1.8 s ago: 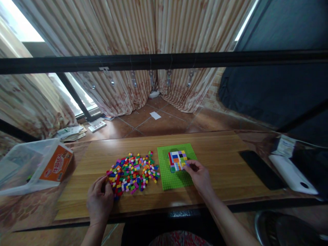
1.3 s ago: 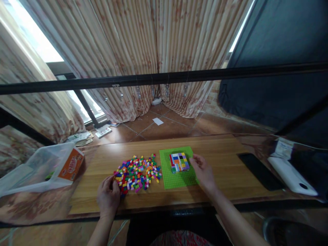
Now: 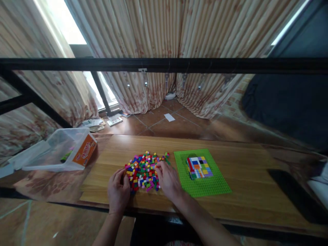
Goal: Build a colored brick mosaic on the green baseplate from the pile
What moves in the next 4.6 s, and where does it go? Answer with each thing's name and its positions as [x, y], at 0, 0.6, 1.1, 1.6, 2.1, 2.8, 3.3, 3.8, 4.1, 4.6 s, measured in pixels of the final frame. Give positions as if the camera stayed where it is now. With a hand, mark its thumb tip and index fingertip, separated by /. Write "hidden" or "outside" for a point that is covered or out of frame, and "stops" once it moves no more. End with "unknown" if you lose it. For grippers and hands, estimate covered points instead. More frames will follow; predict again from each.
small orange brick: hidden [167, 170] [176, 187] [188, 209] [212, 183] [214, 177] [187, 192] [169, 186] hidden hidden
small yellow brick: hidden [164, 169] [171, 185] [186, 212] hidden hidden hidden hidden hidden hidden
left hand: [127, 175]/[128, 170] [126, 175]/[125, 169] [172, 191]/[172, 181] [189, 217]/[189, 215] [155, 173]/[158, 171] [173, 180]/[176, 175] [175, 199]/[180, 194] [156, 197]/[160, 194] stops
right hand: [158, 169]/[156, 169] [169, 169]/[164, 167] [178, 190]/[172, 183] [187, 217]/[182, 212] [212, 187]/[207, 181] [214, 179]/[213, 175] [189, 194]/[186, 190] [170, 188]/[168, 185] [163, 185]/[161, 181] [158, 180]/[156, 179]

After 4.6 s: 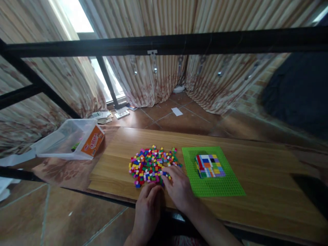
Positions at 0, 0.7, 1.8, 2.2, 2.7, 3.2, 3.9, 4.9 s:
small yellow brick: [164, 174] [218, 171] hidden hidden [218, 173] stops
small pale pink brick: hidden hidden hidden hidden hidden hidden [169, 192] [175, 186]
left hand: [159, 193]/[164, 189] [179, 194]/[181, 187] [219, 189]/[211, 168] [219, 191]/[210, 169] [178, 205]/[182, 203] [140, 187]/[138, 188] [169, 198]/[167, 193] [171, 203]/[167, 198]
right hand: [164, 175]/[162, 174] [221, 174]/[219, 173] [214, 164]/[215, 158] [213, 164]/[215, 159] [226, 165]/[224, 162] unknown

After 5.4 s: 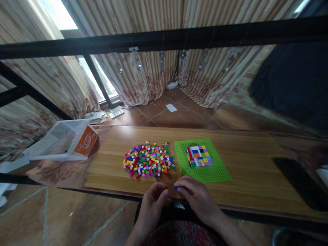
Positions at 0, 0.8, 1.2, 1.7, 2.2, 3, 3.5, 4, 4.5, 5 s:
small orange brick: hidden hidden hidden hidden hidden [187, 172] [197, 158] [196, 158] [202, 160] hidden
small blue brick: [175, 188] [204, 157] hidden hidden hidden hidden hidden hidden hidden hidden
left hand: [170, 191]/[166, 190] [165, 186]/[163, 186] stops
right hand: [179, 186]/[174, 187] [204, 159]/[203, 156] [203, 156]/[204, 152] [203, 157]/[204, 152] [172, 173]/[168, 169] [189, 175]/[186, 170] [198, 160]/[196, 157] [200, 161]/[198, 158] [208, 161]/[204, 160] [204, 156]/[208, 149]

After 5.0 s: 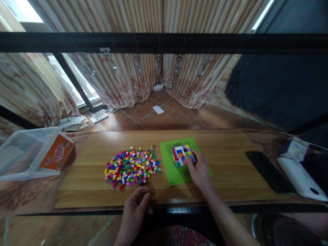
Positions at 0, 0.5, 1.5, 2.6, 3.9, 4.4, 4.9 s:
left hand: [151, 193]/[149, 192] [152, 193]/[150, 193] [100, 176]/[103, 167] [104, 175]/[110, 169] stops
right hand: [188, 157]/[192, 150] [187, 158]/[189, 151] [160, 175]/[157, 174] [147, 168]/[143, 166] [130, 168]/[128, 168] [111, 166]/[110, 168] [121, 153]/[120, 153]

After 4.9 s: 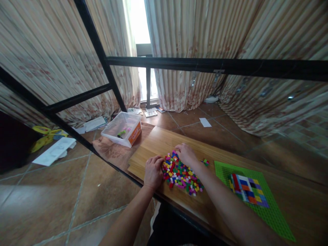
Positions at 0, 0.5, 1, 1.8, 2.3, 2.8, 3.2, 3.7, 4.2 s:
small pinkish-purple brick: hidden [173, 155] [189, 167] [239, 205] [251, 190] [247, 189] [251, 193] [250, 194] [249, 196]
left hand: [161, 164]/[166, 160] [161, 164]/[165, 161] [162, 165]/[162, 161] [202, 185]/[195, 189] [187, 168]/[183, 170] [240, 202]/[242, 193] [248, 206]/[250, 192] [251, 210]/[251, 192] [224, 214]/[227, 209]
right hand: [176, 151]/[174, 151] [173, 154]/[172, 154] [188, 169]/[185, 165] [242, 207]/[239, 208] [256, 192]/[253, 192] [250, 193]/[252, 195] [260, 196]/[263, 193] [252, 189]/[255, 187] [279, 203]/[274, 196]

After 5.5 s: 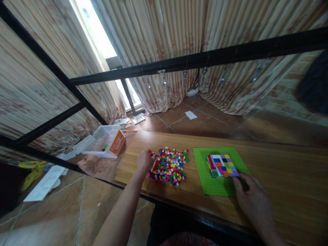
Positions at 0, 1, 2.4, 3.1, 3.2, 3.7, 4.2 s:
small magenta brick: hidden [183, 189] [167, 195] [163, 191] [163, 191] [196, 193] [221, 192]
small purple brick: hidden hidden hidden [168, 179] [175, 180] [214, 167] [216, 167]
left hand: [153, 154]/[152, 154] [189, 191]/[189, 188] [168, 194]/[167, 194] [165, 192]/[163, 189] [165, 191]/[163, 188] [196, 190]/[194, 178] [221, 190]/[213, 167]
right hand: [234, 179]/[235, 174] [188, 187]/[187, 190] [182, 169]/[178, 168] [168, 180]/[167, 181] [177, 179]/[176, 180] [217, 168]/[214, 168] [223, 165]/[224, 161]

